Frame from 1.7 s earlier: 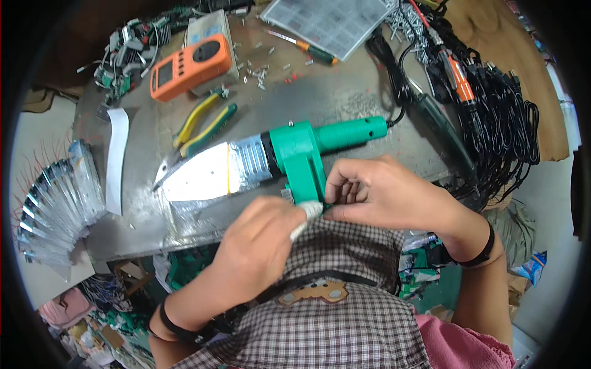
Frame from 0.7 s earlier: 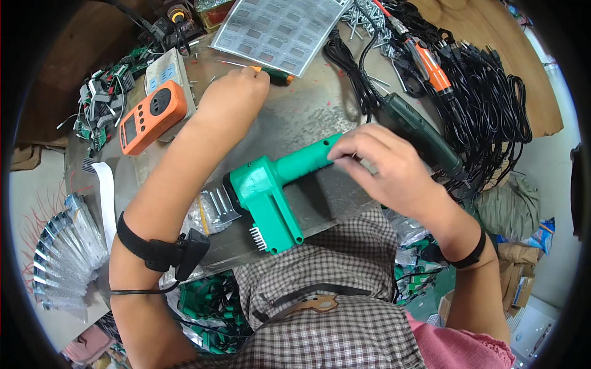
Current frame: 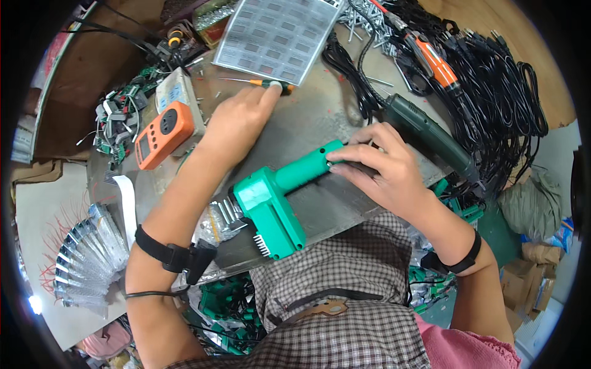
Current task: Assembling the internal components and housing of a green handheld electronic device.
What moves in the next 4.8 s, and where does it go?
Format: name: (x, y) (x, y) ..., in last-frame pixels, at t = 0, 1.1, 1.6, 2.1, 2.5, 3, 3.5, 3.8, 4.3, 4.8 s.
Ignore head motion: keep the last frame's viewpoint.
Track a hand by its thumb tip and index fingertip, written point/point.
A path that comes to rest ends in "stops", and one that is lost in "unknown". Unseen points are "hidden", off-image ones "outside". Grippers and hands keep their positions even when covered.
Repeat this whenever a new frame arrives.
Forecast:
green handheld welding device: (260, 194) (260, 194) (260, 194) (260, 194) (260, 194) (268, 195) (294, 186) (298, 184) (307, 182) (304, 183)
dark green electric screwdriver: (430, 137) (430, 137) (430, 137) (430, 137) (430, 137) (430, 137) (447, 83) (401, 97) (411, 98) (391, 84)
long silver screw: hidden (425, 80) (387, 171) (305, 182) (297, 191) hidden hidden hidden hidden hidden
left hand: (260, 111)/(271, 90) (373, 68)/(379, 52) (363, 56)/(360, 45) (287, 111)/(293, 91) (268, 158)/(278, 126) (275, 180)/(267, 159) (321, 161)/(317, 114) (345, 167)/(322, 112) (346, 168)/(327, 116) (342, 167)/(325, 118)
right hand: (341, 170)/(334, 152) (436, 97)/(433, 86) (399, 192)/(390, 162) (321, 182)/(313, 169) (315, 185)/(312, 174) (386, 163)/(394, 124) (476, 69)/(423, 27) (456, 61)/(401, 35) (473, 68)/(415, 57) (433, 25)/(350, 19)

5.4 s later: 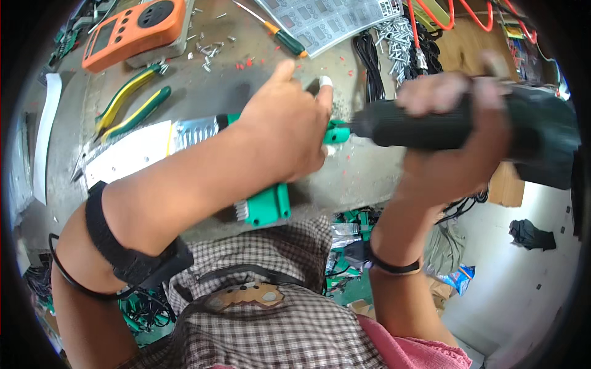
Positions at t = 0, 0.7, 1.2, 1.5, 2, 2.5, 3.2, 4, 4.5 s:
green handheld welding device: (263, 148) (285, 139) (283, 136) (279, 140) (287, 165) (287, 170) (285, 163) (245, 166) (236, 188)
dark green electric screwdriver: (466, 127) (295, 353) (371, 329) (371, 329) (387, 93) (320, 92) (444, 276) (395, 135) (370, 140)
long silver screw: hidden hidden hidden hidden hidden hidden hidden (288, 178) (282, 193)
left hand: (314, 150)/(316, 92) (250, 201)/(305, 164) (249, 208)/(296, 166) (249, 211)/(291, 172) (278, 185)/(235, 131) (278, 184)/(237, 126) (278, 174)/(241, 114) (231, 197)/(227, 119) (214, 211)/(203, 155)
right hand: (498, 96)/(469, 76) outside/(302, 328) (409, 349)/(396, 296) (397, 352)/(393, 282) (374, 65)/(347, 56) (375, 62)/(311, 50) (539, 268)/(551, 91) (459, 122)/(441, 109) (444, 120)/(424, 112)

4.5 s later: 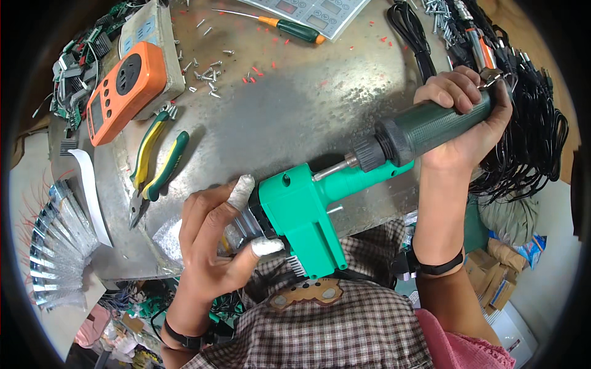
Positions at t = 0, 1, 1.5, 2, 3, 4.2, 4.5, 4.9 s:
green handheld welding device: (292, 198) (288, 192) (290, 194) (302, 183) (292, 183) stops
dark green electric screwdriver: (427, 127) (453, 153) (439, 165) (452, 136) (475, 140) stops
sheet of grey panel stickers: (314, 11) (314, 11) (314, 11) (314, 11) (314, 11) outside outside outside
left hand: (267, 239)/(243, 190) (258, 238)/(234, 181) (269, 236)/(241, 190) (271, 236)/(241, 173) (248, 234)/(242, 216) unknown
right hand: (507, 88)/(483, 82) (534, 139)/(514, 130) (524, 152)/(504, 147) (528, 121)/(501, 102) (378, 34)/(373, 1) unknown

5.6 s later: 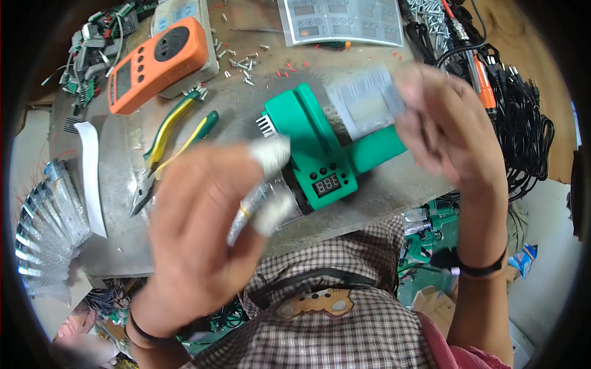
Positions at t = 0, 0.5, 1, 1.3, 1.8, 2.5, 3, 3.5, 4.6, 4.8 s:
green handheld welding device: (321, 168) (323, 166) (322, 168) (321, 163) (319, 164) (318, 156) (323, 160) (323, 165) (405, 339) outside
dark green electric screwdriver: (450, 97) (450, 97) (450, 97) (450, 97) (450, 97) (450, 97) (450, 97) (450, 97) (488, 129) (465, 117)
grey control panel sticker: (367, 103) (336, 187) (333, 186) (330, 182) (325, 178) (324, 172) (327, 168) (326, 174) hidden hidden
left hand: (281, 203)/(277, 143) (304, 225)/(282, 167) (300, 226)/(284, 175) (290, 223)/(310, 194) (314, 218)/(264, 151) (293, 206)/(270, 148) (293, 211)/(276, 152) (297, 211)/(275, 153) (508, 270)/(567, 182) outside
right hand: (391, 87)/(386, 107) (350, 176)/(360, 183) (346, 179)/(357, 182) (353, 183)/(370, 180) (381, 165)/(369, 121) (360, 198)/(335, 179) (419, 158)/(394, 126) (394, 189)/(367, 183) (470, 153)/(492, 127) (455, 143)/(475, 117)

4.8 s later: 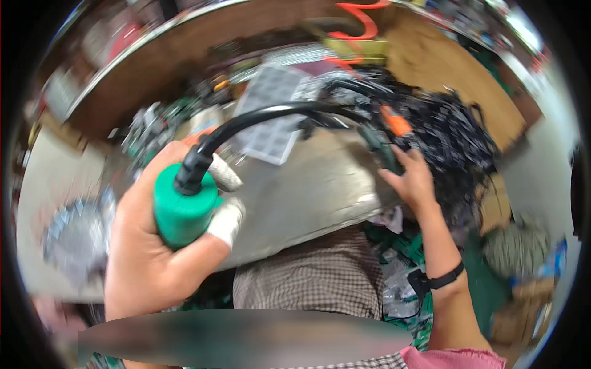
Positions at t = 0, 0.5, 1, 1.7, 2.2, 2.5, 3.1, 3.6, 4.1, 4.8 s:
green handheld welding device: (189, 208) outside outside hidden hidden hidden hidden hidden hidden hidden
dark green electric screwdriver: (382, 152) hidden hidden (382, 165) (382, 165) (382, 165) (382, 165) (382, 165) (378, 161) (497, 59)
orange pneumatic screwdriver: (395, 122) hidden hidden (394, 120) (386, 126) (459, 95) (463, 38) (448, 54) (449, 48) (449, 48)
sheet of grey panel stickers: (271, 111) (271, 111) (271, 111) (271, 111) (271, 111) (271, 111) (271, 111) (271, 111) (268, 116) (210, 33)
left hand: (214, 202)/(206, 167) outside outside (198, 305)/(197, 301) (224, 310)/(227, 303) (176, 290)/(182, 282) (166, 292)/(166, 283) (197, 224)/(205, 208) (254, 102)/(233, 86) (154, 60)/(147, 48)
right hand: (386, 175)/(396, 148) (361, 110)/(361, 90) (348, 84)/(341, 73) (401, 140)/(416, 119) (382, 131)/(385, 112) (456, 81)/(459, 67) (461, 21)/(480, 26) (450, 37)/(475, 43) (367, 177)/(383, 139) (486, 53)/(510, 61)

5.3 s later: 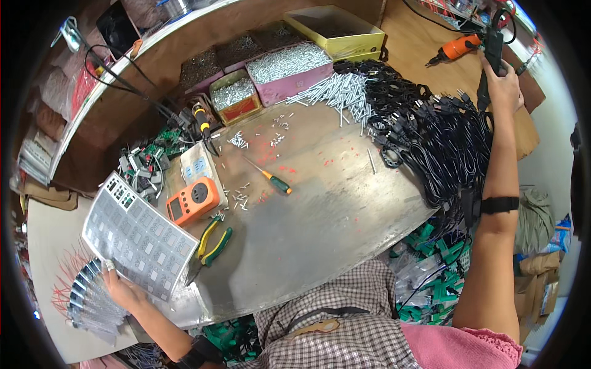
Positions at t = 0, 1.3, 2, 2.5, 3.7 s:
sheet of grey panel stickers: (139, 235) (157, 248) stops
bunch of small loose screws: (280, 127) (291, 122) (288, 152) (283, 161) (290, 165)
left hand: (108, 264)/(104, 258) (286, 141)/(287, 120) (300, 180)/(279, 149) (295, 181)/(284, 155) (275, 229)/(249, 204)
right hand: (479, 59)/(500, 61) (300, 119)/(292, 110) (287, 134)/(284, 136) (277, 142)/(275, 142) (237, 184)/(217, 164)

